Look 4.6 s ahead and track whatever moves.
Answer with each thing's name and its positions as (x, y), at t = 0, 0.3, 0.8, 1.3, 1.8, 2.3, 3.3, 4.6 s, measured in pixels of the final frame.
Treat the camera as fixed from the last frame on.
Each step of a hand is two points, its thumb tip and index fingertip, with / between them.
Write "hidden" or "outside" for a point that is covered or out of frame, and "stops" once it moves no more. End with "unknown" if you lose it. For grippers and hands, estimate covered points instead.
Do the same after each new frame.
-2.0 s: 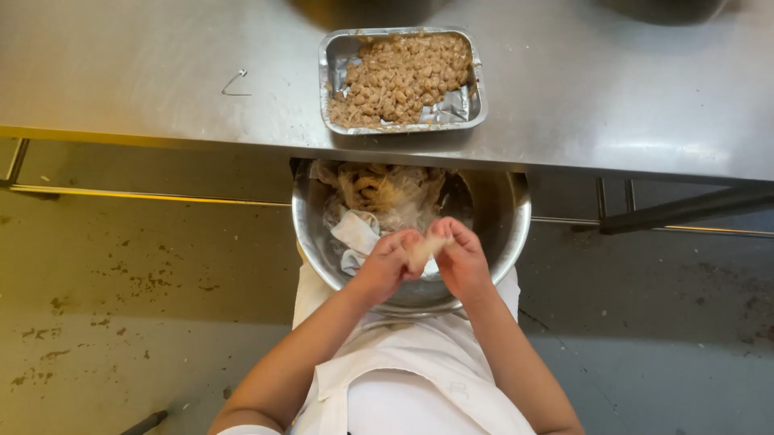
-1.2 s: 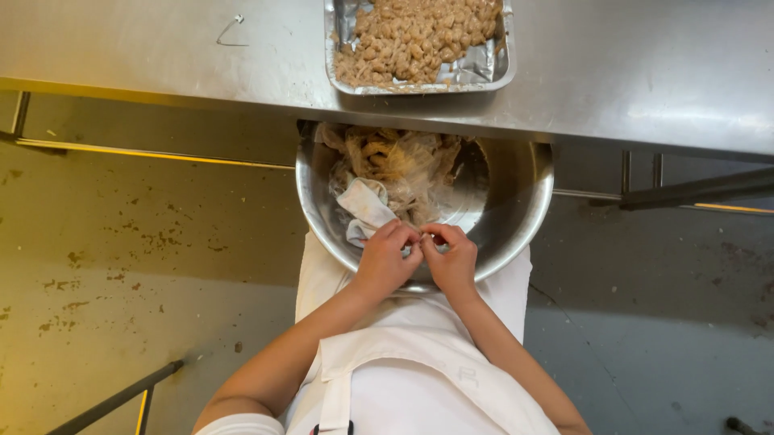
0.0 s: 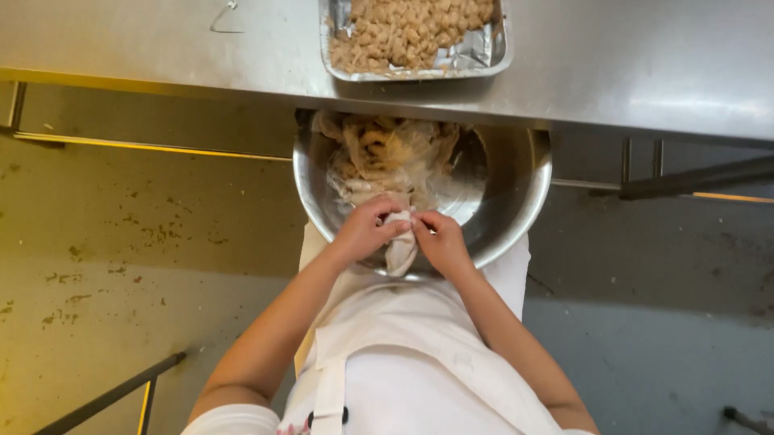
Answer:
stained white cloth: (400, 245) (380, 211) (325, 136) stops
filled clear plastic tube: (411, 219) (393, 222) hidden hidden hidden hidden hidden hidden
filled clear plastic tube: hidden hidden (439, 139) (430, 175) (453, 180) (430, 227) (527, 225) (415, 217)
left hand: (410, 225)/(403, 211) (374, 195)/(378, 198) (386, 223)/(406, 201) (426, 177)/(430, 165) (448, 164)/(442, 135) (404, 135)/(410, 158) (397, 78)/(399, 20) (242, 52)/(221, 26)
right hand: (414, 220)/(410, 217) (396, 228)/(386, 221) (435, 135)/(442, 128) (433, 165)/(428, 163) (465, 163)/(450, 165) (435, 212)/(425, 215) (535, 208)/(516, 226) (437, 204)/(433, 205)

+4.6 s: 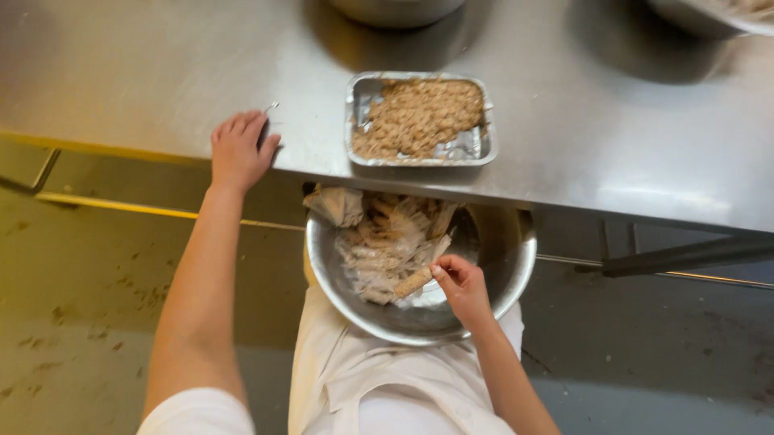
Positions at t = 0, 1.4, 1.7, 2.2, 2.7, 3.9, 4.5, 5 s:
open metal safety pin: (269, 112) hidden (298, 125) stops
stained white cloth: (336, 204) (336, 204) (336, 204) (336, 204) (336, 204) (367, 222) (408, 276) (365, 252)
filled clear plastic tube: (416, 280) (451, 282) (442, 284) (420, 297) (426, 292) (440, 293) (411, 290) hidden
left hand: (277, 138)/(264, 118) (301, 119)/(300, 102) (437, 289)/(441, 280) (415, 299)/(414, 295) (421, 294)/(422, 292) (353, 236)/(366, 221) (394, 258)/(395, 267) (406, 220)/(414, 192)
right hand: (436, 268)/(432, 270) (463, 277)/(459, 281) (443, 282)/(442, 283) (422, 298)/(429, 290) (430, 296)/(423, 291) (446, 277)/(437, 277) (413, 296)/(406, 300) (442, 232)/(448, 231)

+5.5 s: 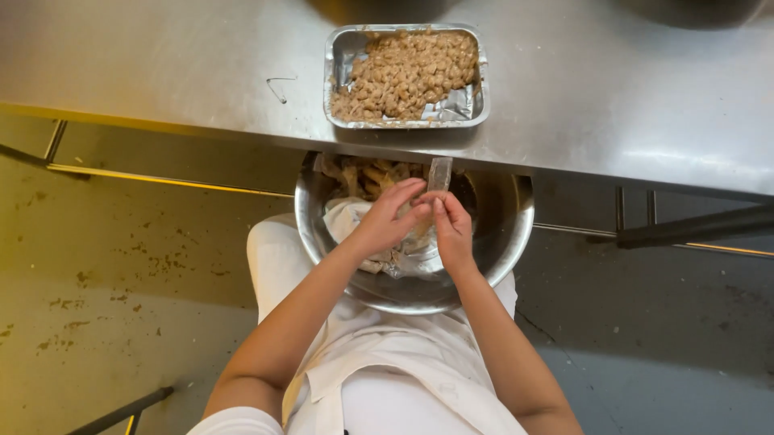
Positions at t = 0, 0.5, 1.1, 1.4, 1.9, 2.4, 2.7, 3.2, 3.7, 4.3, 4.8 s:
filled clear plastic tube: (432, 203) (409, 233) (423, 256) (424, 249) (484, 237) (420, 220) (388, 261) (420, 235) (423, 224) (417, 227) (427, 235)
left hand: (428, 210)/(425, 187) (405, 174)/(415, 197) (415, 242)/(429, 221) (419, 257)/(414, 244) (412, 140)/(408, 102) (424, 233)/(430, 244) (389, 200)/(389, 195) (294, 136)/(280, 105) (404, 222)/(413, 219) (366, 150)/(367, 145) (370, 140)/(371, 127)
right hand: (434, 196)/(419, 195) (419, 218)/(411, 226) (419, 224)/(406, 231) (425, 250)/(418, 257) (486, 240)/(474, 249) (436, 206)/(429, 212) (400, 252)/(398, 250) (441, 220)/(439, 222) (430, 216)/(428, 217) (432, 216)/(429, 216) (435, 225)/(433, 220)

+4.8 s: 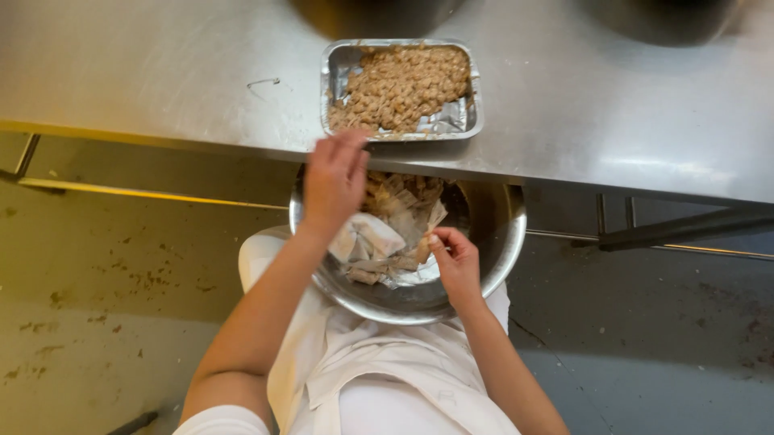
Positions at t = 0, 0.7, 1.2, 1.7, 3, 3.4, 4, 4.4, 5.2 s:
open metal safety pin: (260, 87) (260, 87) (260, 87) (260, 87) (260, 87) (260, 87) (260, 87) (260, 87) (264, 115)
stained white cloth: (365, 237) (365, 237) (365, 237) (353, 234) hidden (345, 227) stops
filled clear plastic tube: (424, 247) (414, 261) (399, 271) (417, 280) hidden hidden hidden hidden hidden
filled clear plastic tube: hidden hidden hidden hidden hidden (421, 197) (411, 238) (403, 266) (412, 240)
left hand: (368, 154)/(370, 141) (409, 270)/(406, 267) (394, 275)/(393, 275) (378, 255)/(379, 249) (412, 167)/(412, 139) (397, 242)/(400, 237) (416, 227)/(422, 221) (411, 230)/(412, 252) (277, 150)/(262, 124)
right hand: (432, 236)/(429, 232) (415, 262)/(413, 252) (401, 276)/(399, 265) (415, 268)/(407, 266) (421, 174)/(420, 167) (416, 194)/(420, 189) (412, 246)/(408, 257) (407, 264)/(396, 277) (415, 248)/(410, 254)

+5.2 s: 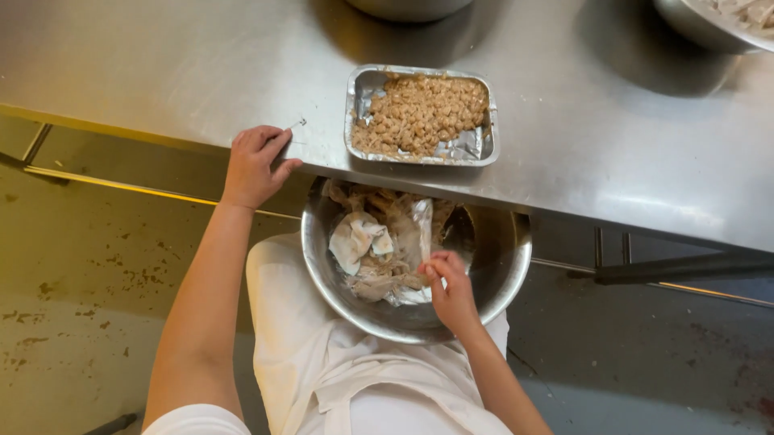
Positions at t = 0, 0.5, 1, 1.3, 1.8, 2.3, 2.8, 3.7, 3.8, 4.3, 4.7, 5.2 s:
open metal safety pin: (294, 127) (307, 123) (321, 120) (300, 119) stops
stained white cloth: (358, 242) (358, 242) (358, 242) (358, 242) (358, 242) (358, 242) (358, 242) (358, 242) (358, 242) (380, 253) (406, 257) (412, 255)
filled clear plastic tube: (426, 260) (437, 261) (435, 259) (434, 260) (433, 269) (427, 250) (421, 271) (404, 287) (411, 286) (420, 298) (413, 287) (405, 288)
left hand: (301, 161)/(290, 135) (440, 243)/(439, 244) (310, 106)/(313, 106) (366, 174)/(363, 164) (411, 245)/(428, 221) (440, 283)/(440, 291) (418, 274)/(420, 265) (399, 289)/(400, 283) (409, 287)/(408, 282) (381, 260)/(379, 247) (398, 271)/(398, 270) (385, 254)/(387, 251)
right hand: (428, 267)/(422, 273) (456, 239)/(447, 239) (436, 253)/(430, 256) (433, 257)/(427, 264) (435, 257)/(429, 264) (450, 241)/(446, 249) (424, 269)/(421, 272) (405, 290)/(405, 280) (412, 287)/(407, 281) (416, 275)/(409, 276) (406, 282)/(399, 283) (396, 289)/(392, 282)

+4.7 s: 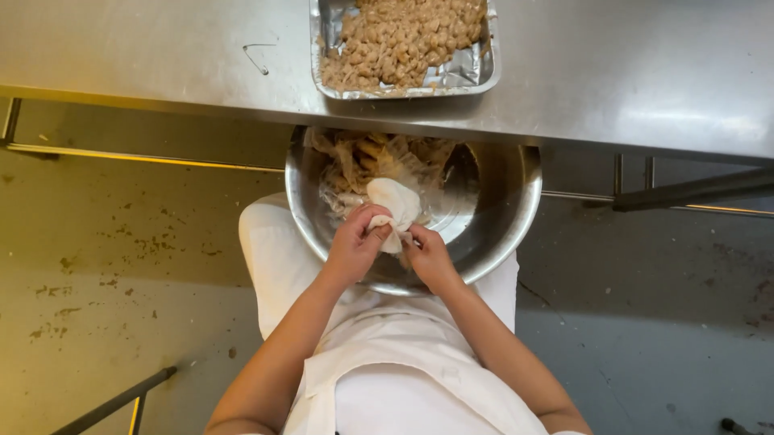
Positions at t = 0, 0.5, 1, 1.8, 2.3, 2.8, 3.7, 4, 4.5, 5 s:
stained white cloth: (392, 211) (395, 210) (348, 206) stops
filled clear plastic tube: hidden hidden (431, 166) (438, 229) (417, 258) (417, 240) (407, 224) (405, 230) stops
left hand: (390, 225)/(390, 223) (373, 207)/(376, 203) (388, 142)/(400, 116) (439, 193)/(451, 190) (397, 176)/(400, 182) (411, 246)/(410, 236) (415, 214)/(425, 221) (396, 195)/(403, 203) (399, 229)/(400, 232) (400, 239)/(400, 232)
right hand: (403, 234)/(396, 235) (392, 242)/(387, 235) (439, 136)/(444, 140) (425, 232)/(430, 235) (424, 236)/(415, 244) (419, 241)/(416, 243) (407, 209)/(406, 206) (418, 204)/(414, 207) (406, 233)/(406, 229) (404, 239)/(407, 233)

